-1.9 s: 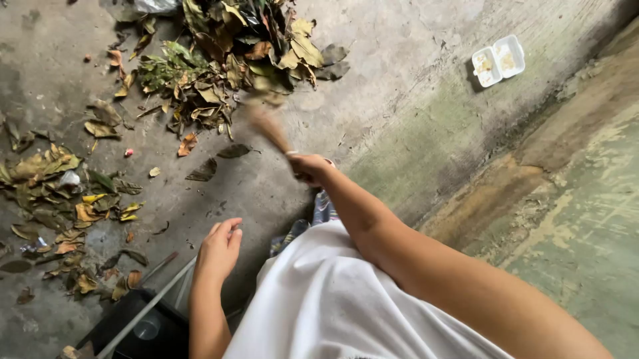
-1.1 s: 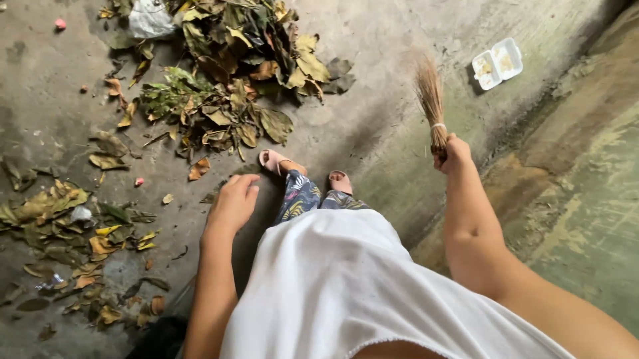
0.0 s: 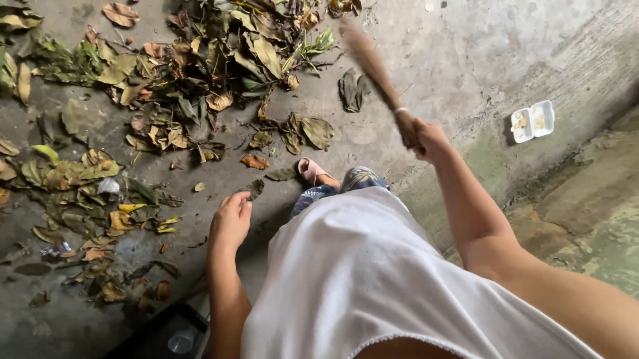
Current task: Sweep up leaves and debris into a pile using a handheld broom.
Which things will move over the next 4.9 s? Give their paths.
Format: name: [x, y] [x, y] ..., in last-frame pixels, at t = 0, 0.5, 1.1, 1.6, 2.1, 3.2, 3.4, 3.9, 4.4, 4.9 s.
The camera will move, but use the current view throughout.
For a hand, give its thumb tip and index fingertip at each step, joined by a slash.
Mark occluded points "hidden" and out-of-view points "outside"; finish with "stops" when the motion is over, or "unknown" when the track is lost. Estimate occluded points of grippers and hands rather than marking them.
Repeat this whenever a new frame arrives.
handheld stick broom: [381, 84] [261, 171] [391, 66] [280, 54] [283, 15] outside outside outside outside outside
pile of dry leaves and debris: [200, 75] [200, 75] [200, 75] [194, 19] outside [136, 6] [136, 6] outside outside outside
left hand: [249, 201]/[247, 191] [252, 199]/[251, 189] [258, 181]/[256, 171] [262, 151]/[258, 143] [276, 78]/[274, 73] [294, 26]/[291, 23] [275, 3]/outside [168, 21]/[167, 18] outside outside
right hand: [412, 117]/[407, 126] [298, 163]/[299, 169] [418, 95]/[413, 106] [300, 88]/[300, 90] [337, 26]/[333, 38] outside outside outside outside outside

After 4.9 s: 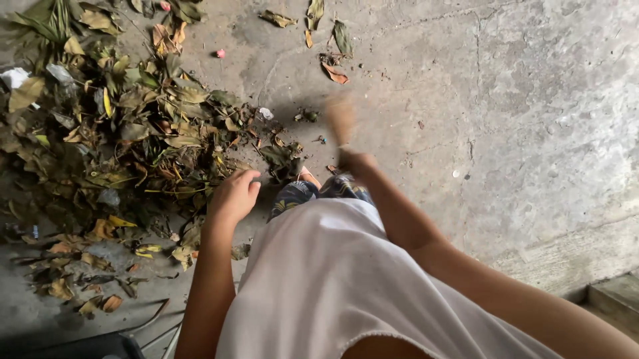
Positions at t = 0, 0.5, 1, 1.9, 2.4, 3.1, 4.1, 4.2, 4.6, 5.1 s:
handheld stick broom: [341, 130] [267, 102] [419, 58] outside [218, 32] outside outside outside outside outside
pile of dry leaves and debris: [120, 140] [118, 126] [117, 106] [117, 106] [88, 96] [97, 102] stops
left hand: [256, 183]/[256, 173] [264, 153]/[264, 147] [294, 117]/[291, 109] [275, 41]/[274, 35] outside outside outside outside outside outside
right hand: [333, 156]/[332, 164] [338, 119]/[327, 122] [409, 80]/[406, 84] [402, 9]/[400, 16] [256, 47]/[264, 56] [299, 5]/[303, 16] outside outside outside outside

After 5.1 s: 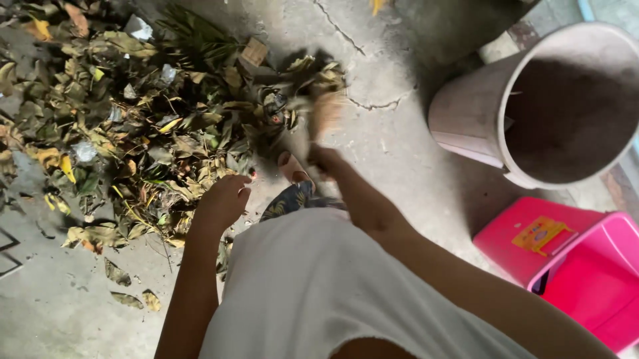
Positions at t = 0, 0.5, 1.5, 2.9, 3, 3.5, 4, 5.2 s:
handheld stick broom: [321, 125] [284, 68] outside outside outside outside outside outside
pile of dry leaves and debris: [150, 130] [120, 131] [151, 178] stops
left hand: [247, 188]/[247, 181] [235, 156]/[235, 149] [250, 101]/[248, 95] outside outside outside outside outside
right hand: [313, 144]/[315, 158] [342, 94]/[338, 109] outside/[318, 6] outside outside outside outside outside

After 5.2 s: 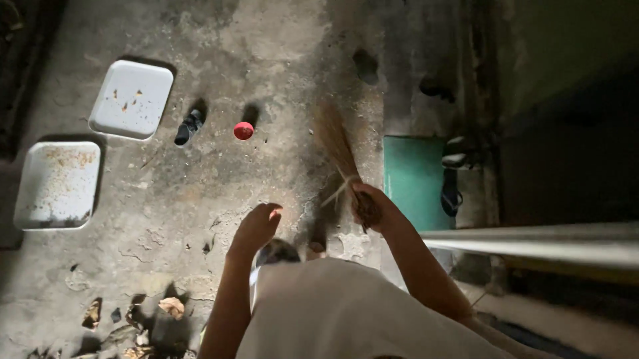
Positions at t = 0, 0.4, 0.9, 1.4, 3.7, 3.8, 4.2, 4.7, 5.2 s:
handheld stick broom: [342, 160] [314, 81] outside outside outside outside outside outside outside
left hand: [278, 216]/[280, 208] [275, 127]/[277, 127] [294, 16]/[297, 18] outside outside outside outside outside outside
right hand: [357, 187]/[353, 195] [333, 101]/[327, 111] [343, 17]/[339, 23] outside unknown

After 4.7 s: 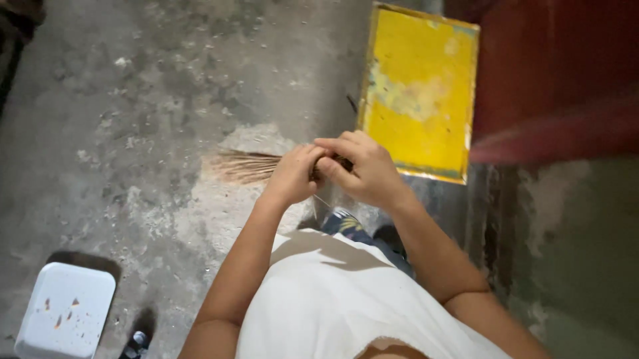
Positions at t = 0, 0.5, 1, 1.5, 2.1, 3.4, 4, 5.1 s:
handheld stick broom: [278, 168] [241, 25] outside outside outside outside outside outside
left hand: [319, 176]/[328, 153] [284, 52]/[284, 41] outside outside outside outside outside outside
right hand: [323, 162]/[321, 141] [257, 7]/outside outside outside outside outside outside outside

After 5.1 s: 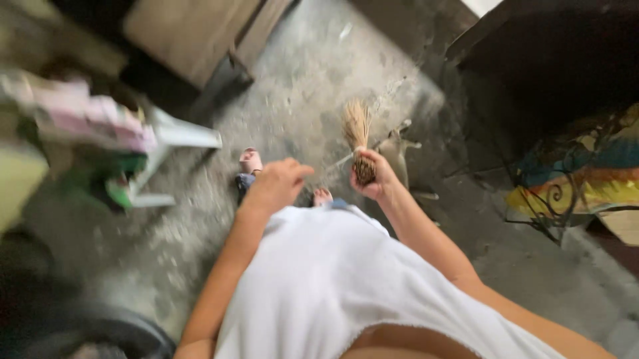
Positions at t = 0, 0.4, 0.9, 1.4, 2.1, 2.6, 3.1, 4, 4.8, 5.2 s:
handheld stick broom: [359, 143] [278, 100] [352, 144] [303, 62] [362, 47] [410, 122] outside outside [402, 16] [480, 72]
left hand: [302, 180]/[309, 171] [258, 94]/[270, 89] [237, 65]/[253, 65] [277, 42]/[291, 43] [344, 6]/[354, 7] outside outside outside outside outside
right hand: [361, 149]/[358, 156] [268, 115]/[267, 118] [343, 157]/[343, 160] [289, 92]/[287, 96] [347, 63]/[342, 65] [402, 129]/[398, 130] outside outside [388, 38]/[388, 44] [456, 70]/[456, 76]

